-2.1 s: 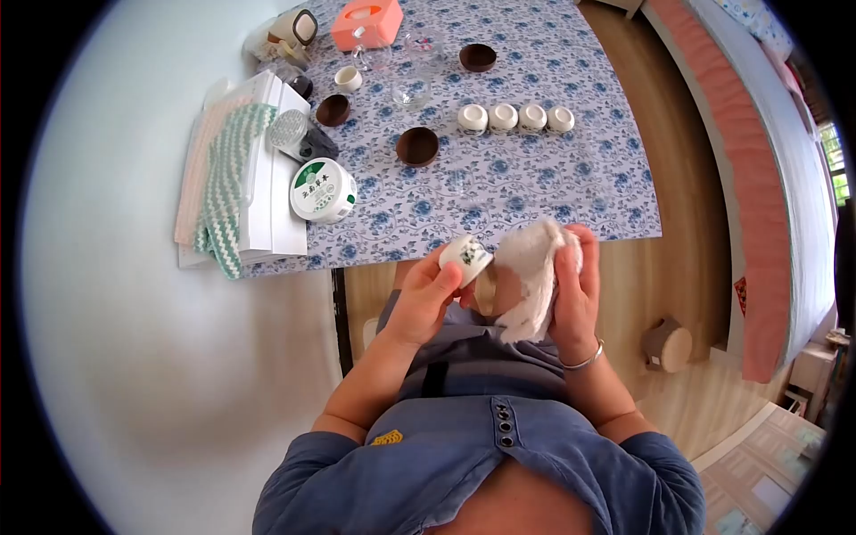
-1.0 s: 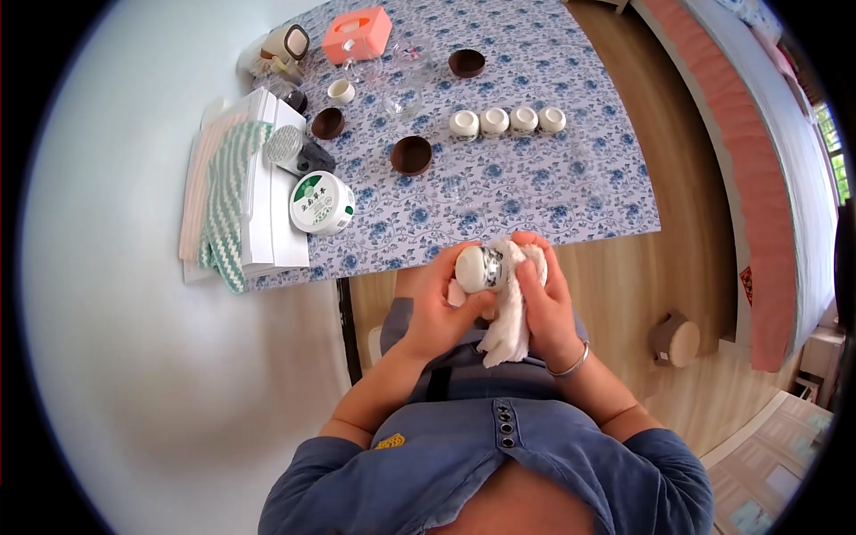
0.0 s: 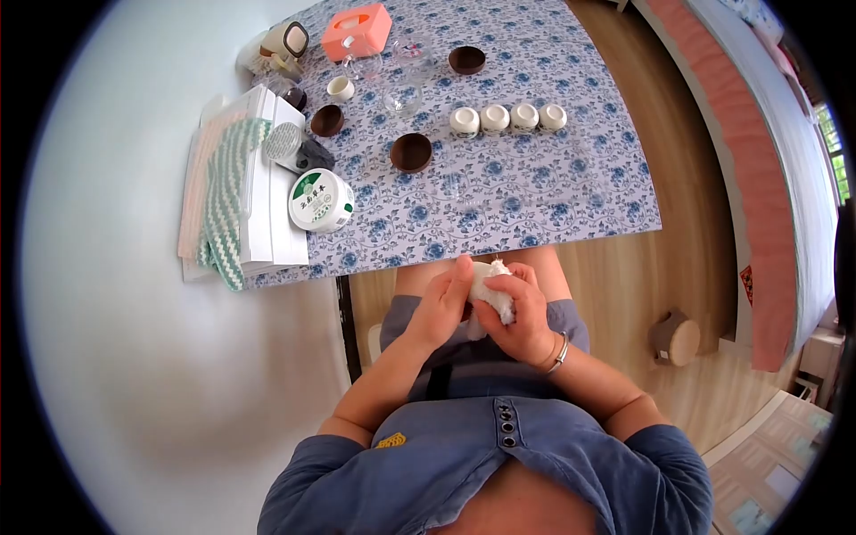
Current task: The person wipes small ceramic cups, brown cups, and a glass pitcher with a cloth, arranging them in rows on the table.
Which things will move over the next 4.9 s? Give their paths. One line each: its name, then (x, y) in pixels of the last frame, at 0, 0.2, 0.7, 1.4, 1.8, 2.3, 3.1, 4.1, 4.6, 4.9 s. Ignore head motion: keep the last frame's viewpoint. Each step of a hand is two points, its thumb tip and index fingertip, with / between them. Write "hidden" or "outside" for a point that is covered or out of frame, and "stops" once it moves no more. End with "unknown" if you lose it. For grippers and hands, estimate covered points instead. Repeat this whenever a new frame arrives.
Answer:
white cloth: (492, 290) (495, 290) (521, 286) (521, 277) (537, 218) (515, 199) (477, 188) (352, 104) (372, 100) (448, 246)
small white ceramic cup: (476, 278) (478, 275) (474, 274) (478, 243) (500, 159) (473, 151) hidden hidden hidden (471, 156)
small white ceramic cup: (340, 88) (340, 88) (340, 88) (340, 88) (340, 88) (340, 88) (340, 88) (354, 103) (364, 114) (434, 233)
left hand: (464, 260)/(487, 280) (463, 255)/(492, 264) (445, 246)/(492, 276) (491, 259)/(474, 222) (515, 172)/(491, 146) (487, 160)/(461, 150) (427, 157)/(415, 138) (334, 93)/(331, 93) (373, 121)/(345, 94) (441, 248)/(437, 185)
right hand: (473, 304)/(488, 280) (483, 300)/(501, 267) (537, 255)/(539, 238) (509, 252)/(511, 232) (530, 169)/(528, 160) (502, 156)/(502, 149) (460, 150)/(464, 138) (336, 81)/(341, 71) (371, 95)/(366, 65) (433, 240)/(428, 214)

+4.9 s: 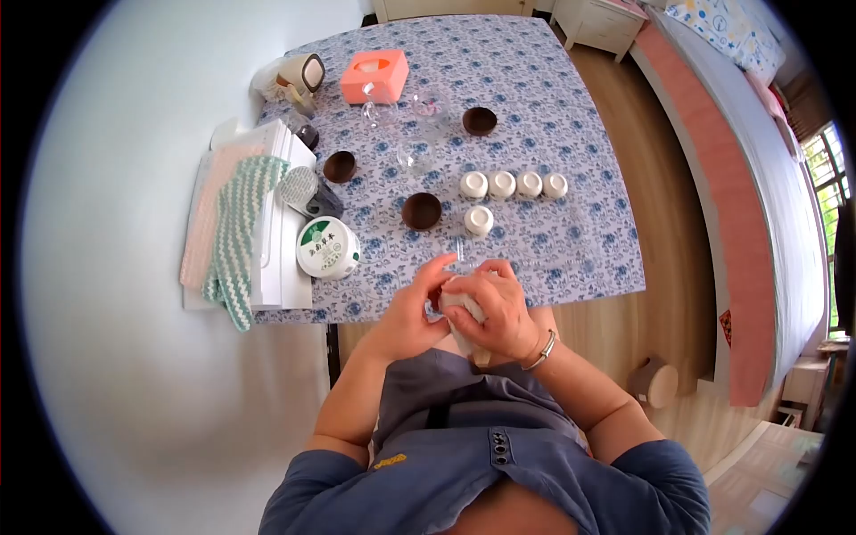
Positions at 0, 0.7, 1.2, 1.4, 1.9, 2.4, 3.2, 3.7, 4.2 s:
white cloth: (464, 316) (484, 368) (485, 385) (489, 374) (494, 361) (504, 353) (500, 359) (509, 347) (526, 306)
small white ceramic cup: (445, 297) (459, 336) (468, 361) (472, 364) (478, 347) (485, 327) (470, 311) (488, 329) (485, 260)
left hand: (453, 312)/(455, 256) (471, 340)/(484, 333) (458, 338)/(478, 342) (465, 344)/(479, 347) (474, 345)/(484, 334) (499, 350)/(477, 306) (460, 325)/(470, 307) (489, 348)/(488, 308) (475, 272)/(489, 242)
right hand: (449, 308)/(449, 286) (477, 353)/(489, 344) (472, 378)/(487, 377) (475, 366)/(491, 361) (490, 345)/(508, 333) (505, 309)/(510, 307) (502, 325)/(507, 318) (505, 333)/(508, 316) (506, 274)/(509, 253)

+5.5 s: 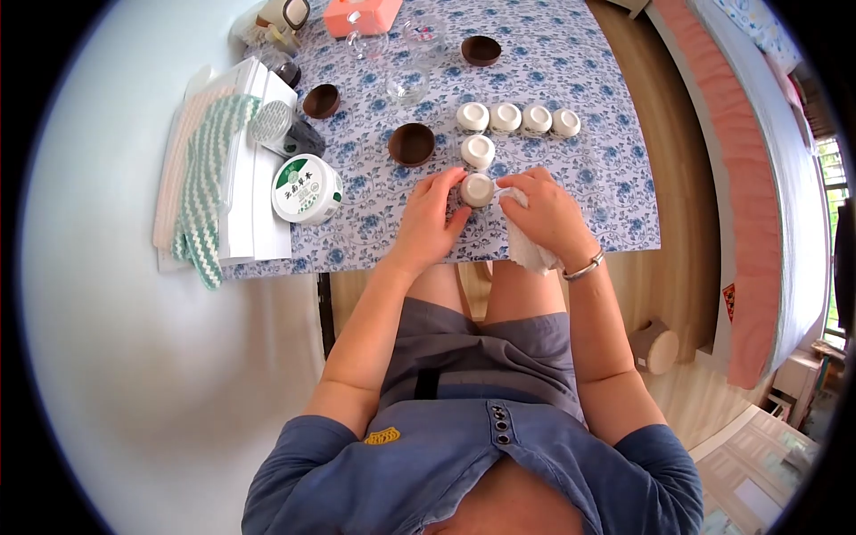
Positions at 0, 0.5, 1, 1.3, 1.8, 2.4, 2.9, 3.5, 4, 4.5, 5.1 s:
white cloth: (524, 241) (517, 239) (527, 212) (516, 194) (517, 195) (518, 175) (522, 177) (523, 179) (531, 182) (520, 179) (552, 224)
small white ceramic cup: (504, 118) (504, 118) (504, 118) (504, 118) (504, 118) (504, 118) (504, 118) (504, 118) (504, 118) (500, 122) (517, 182)
left hand: (466, 212)/(462, 172) (449, 200)/(461, 174) (445, 188)/(450, 155) (447, 184)/(455, 146) (444, 185)/(452, 154) (439, 178)/(444, 149) (448, 129)/(458, 103) (448, 121)/(456, 117) (475, 124)/(486, 111) (474, 126)/(488, 116) (470, 141)/(488, 133)
right hand: (509, 200)/(504, 181) (495, 199)/(492, 176) (501, 167)/(505, 151) (481, 153)/(497, 142) (484, 156)/(482, 143) (487, 124)/(489, 108) (491, 126)/(487, 111) (491, 131)/(485, 125) (516, 135)/(515, 112) (501, 136)/(505, 110) (524, 196)/(526, 166)

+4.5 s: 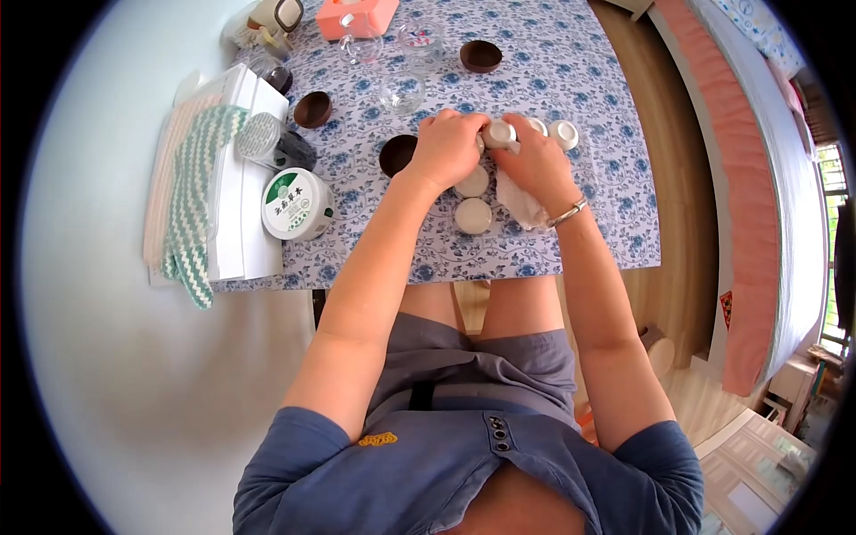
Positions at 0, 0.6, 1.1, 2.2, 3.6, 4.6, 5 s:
white cloth: (519, 195) (551, 246) (547, 255) (550, 187) (552, 211) (556, 185) (536, 184)
small white ceramic cup: (499, 134) (517, 201) (508, 214) stops
small white ceramic cup: (534, 130) (534, 130) (534, 130) (529, 132) (505, 178) stops
small white ceramic cup: (563, 135) (563, 135) (563, 135) (563, 135) (563, 135) (526, 136) (500, 138)
left hand: (472, 139)/(487, 128) (468, 157)/(486, 149) (462, 187)/(478, 178) (467, 153)/(491, 131) (471, 169)/(490, 161) (464, 138)/(485, 109) (465, 146)/(483, 114)
right hand: (500, 150)/(505, 122) (523, 216)/(526, 183) (514, 232)/(523, 202) (528, 153)/(540, 128) (517, 177)/(527, 175) (527, 150)/(542, 131) (502, 148)/(519, 132)

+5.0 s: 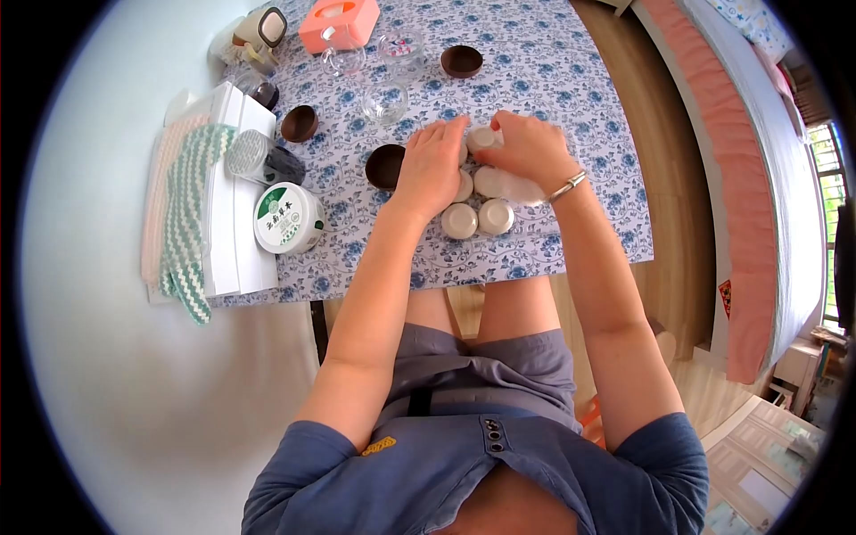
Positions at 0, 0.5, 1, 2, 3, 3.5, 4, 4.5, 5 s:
white cloth: (522, 186) (594, 210) (595, 258) (492, 329) (454, 321) (463, 316) (459, 327) (528, 319) (571, 202)
brown cup: (387, 167) (387, 167) (387, 167) (394, 166) (434, 303) (431, 316) (428, 327) (500, 285) (538, 166)
left hand: (449, 153)/(465, 120) (439, 156)/(455, 124) (452, 242)/(454, 208) (411, 184)/(393, 142) (451, 348)/(398, 261) (435, 318)/(442, 276) (455, 365)/(422, 263) (477, 252)/(513, 260) (530, 180)/(546, 187)
right hand: (485, 153)/(502, 135) (578, 165)/(578, 156) (588, 218)/(592, 209) (461, 296)/(464, 282) (463, 259)/(430, 237) (453, 295)/(457, 253) (445, 326)/(446, 296) (511, 325)/(528, 280) (555, 169)/(553, 148)

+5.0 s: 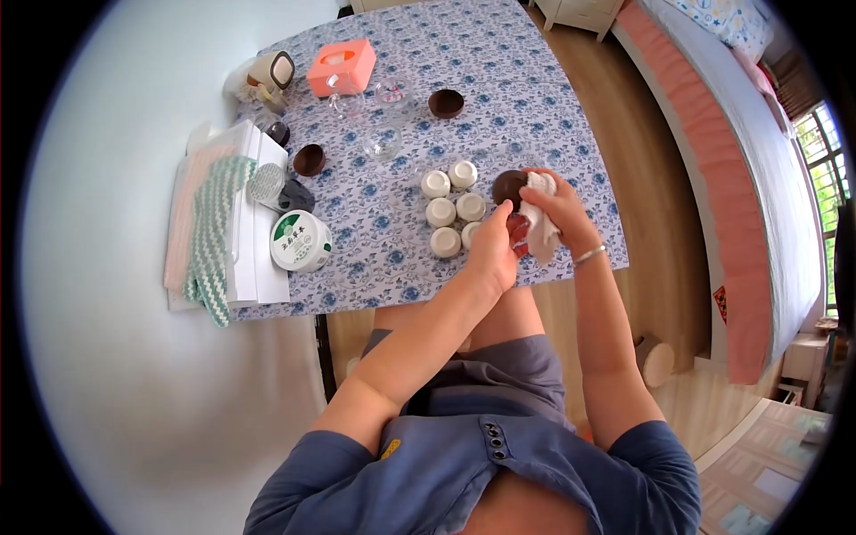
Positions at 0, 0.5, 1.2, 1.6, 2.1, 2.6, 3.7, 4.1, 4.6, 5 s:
white cloth: (540, 218) (519, 202) (537, 211) (466, 198) (434, 167) (479, 135) (541, 309) (554, 286) (540, 236) (532, 238)
brown cup: (510, 190) (494, 177) stops
brown cup: (445, 103) (445, 103) (445, 103) (445, 103) (445, 103) (445, 102) (544, 258) (534, 243) (508, 215) (501, 214)
left hand: (503, 202)/(517, 207) (512, 211)/(520, 208) (525, 231)/(526, 212) (423, 190)/(410, 170) (397, 151)/(375, 118) (442, 126)/(446, 114) (532, 286)/(534, 278) (518, 252)/(524, 253) (519, 239)/(522, 228) (516, 249)/(518, 231)
right hand: (523, 191)/(523, 174) (502, 175)/(505, 163) (527, 183)/(530, 169) (446, 149)/(445, 155) (417, 126)/(420, 126) (467, 101)/(465, 97) (564, 264)/(555, 259) (557, 240)/(551, 230) (517, 207)/(520, 201) (508, 214)/(519, 202)

